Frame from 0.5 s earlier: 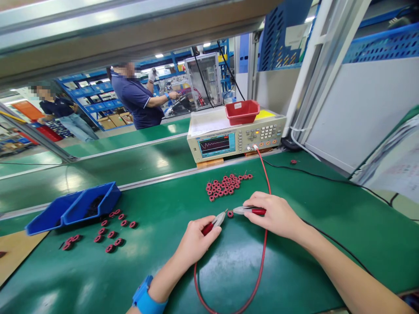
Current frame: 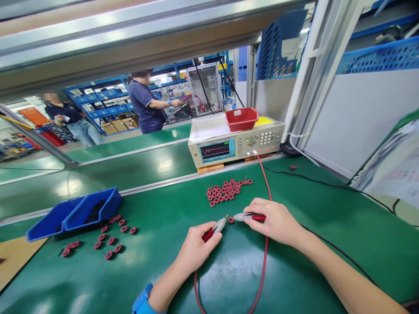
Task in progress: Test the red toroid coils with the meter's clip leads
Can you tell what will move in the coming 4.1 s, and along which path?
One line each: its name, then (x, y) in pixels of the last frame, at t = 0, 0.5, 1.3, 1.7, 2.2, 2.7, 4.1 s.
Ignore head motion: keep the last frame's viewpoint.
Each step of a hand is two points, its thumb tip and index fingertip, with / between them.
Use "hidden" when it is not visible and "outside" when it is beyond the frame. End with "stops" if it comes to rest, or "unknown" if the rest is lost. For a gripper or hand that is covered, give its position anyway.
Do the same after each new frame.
red and grey test clip with red lead: (216, 229) (216, 228) (205, 235) (159, 251) (199, 212) (210, 229) (208, 235)
red and grey test clip with black lead: (248, 217) (247, 221) (249, 224) (242, 224) (247, 212) (245, 213) (241, 227)
red toroid coil: (230, 220) (230, 220) (221, 226) (149, 241) (146, 238) stops
red toroid coil: hidden hidden hidden hidden hidden (228, 215) (221, 225)
left hand: (221, 234)/(221, 236) (221, 234)/(222, 235) (207, 241)/(209, 244) (166, 254)/(167, 254) (199, 217)/(198, 221) (213, 233)/(214, 235) (211, 241)/(213, 238)
right hand: (248, 218)/(244, 218) (248, 222)/(246, 222) (249, 223)/(247, 226) (243, 222)/(242, 226) (247, 211)/(248, 216) (246, 212)/(245, 214) (241, 227)/(240, 228)

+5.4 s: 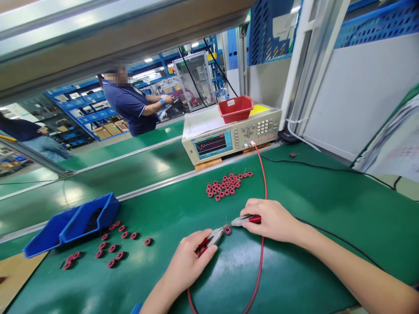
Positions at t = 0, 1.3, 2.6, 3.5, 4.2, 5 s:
right hand: (245, 222)/(242, 222) (246, 224)/(242, 224) (244, 221)/(238, 221) (241, 219)/(237, 217) (242, 218)/(238, 218) (247, 229)/(243, 230)

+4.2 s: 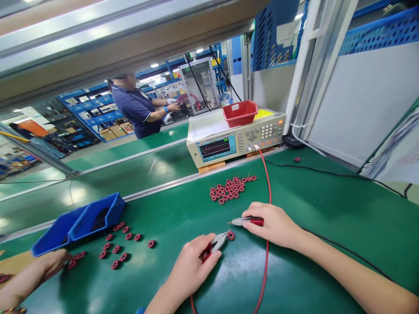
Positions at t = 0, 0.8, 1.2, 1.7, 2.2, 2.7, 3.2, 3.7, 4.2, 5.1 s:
red and grey test clip with red lead: (217, 243) (216, 244) (215, 243) (212, 240) (212, 241) (153, 270) (221, 230) (215, 228) stops
red and grey test clip with black lead: (245, 222) (249, 232) (248, 232) (248, 232) (246, 233) (242, 235) (253, 206) (258, 200) (245, 209) (244, 215)
red toroid coil: (231, 235) (230, 235) (230, 234) (228, 232) (227, 232) (171, 247) (146, 253) stops
left hand: (219, 252)/(220, 240) (219, 251)/(222, 243) (219, 251)/(221, 243) (219, 247)/(220, 249) (218, 248)/(220, 251) (164, 271)/(168, 269) (227, 238)/(228, 239) (221, 234)/(221, 233) (217, 233)/(219, 236) (218, 235)/(219, 237)
right hand: (246, 223)/(242, 222) (251, 235)/(247, 235) (251, 234)/(246, 235) (250, 235)/(245, 234) (248, 235)/(243, 235) (243, 234)/(241, 238) (251, 207)/(248, 205) (255, 199)/(256, 201) (245, 210)/(243, 209) (244, 217)/(242, 215)

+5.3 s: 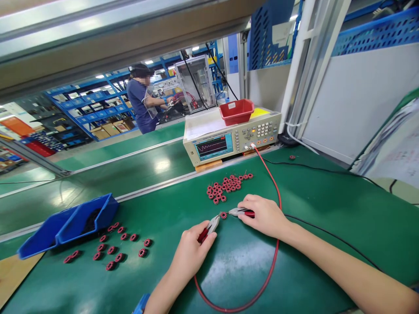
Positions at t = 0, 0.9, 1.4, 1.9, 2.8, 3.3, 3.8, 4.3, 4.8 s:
left hand: (215, 232)/(217, 231) (215, 232)/(216, 227) (215, 232)/(215, 230) (214, 233)/(215, 236) (214, 232)/(214, 236) (215, 234)/(217, 236) (216, 236)/(219, 240) (217, 236)/(218, 240) (217, 235)/(216, 242)

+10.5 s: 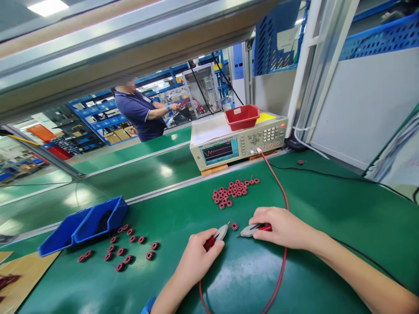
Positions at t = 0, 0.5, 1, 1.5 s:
red and grey test clip with red lead: (219, 235) (218, 235) (199, 247) (215, 245)
red toroid coil: (234, 227) (234, 225) (216, 232) (162, 252)
left hand: (223, 241)/(224, 246) (223, 241)/(222, 249) (201, 252)/(199, 253) (47, 259)/(31, 278)

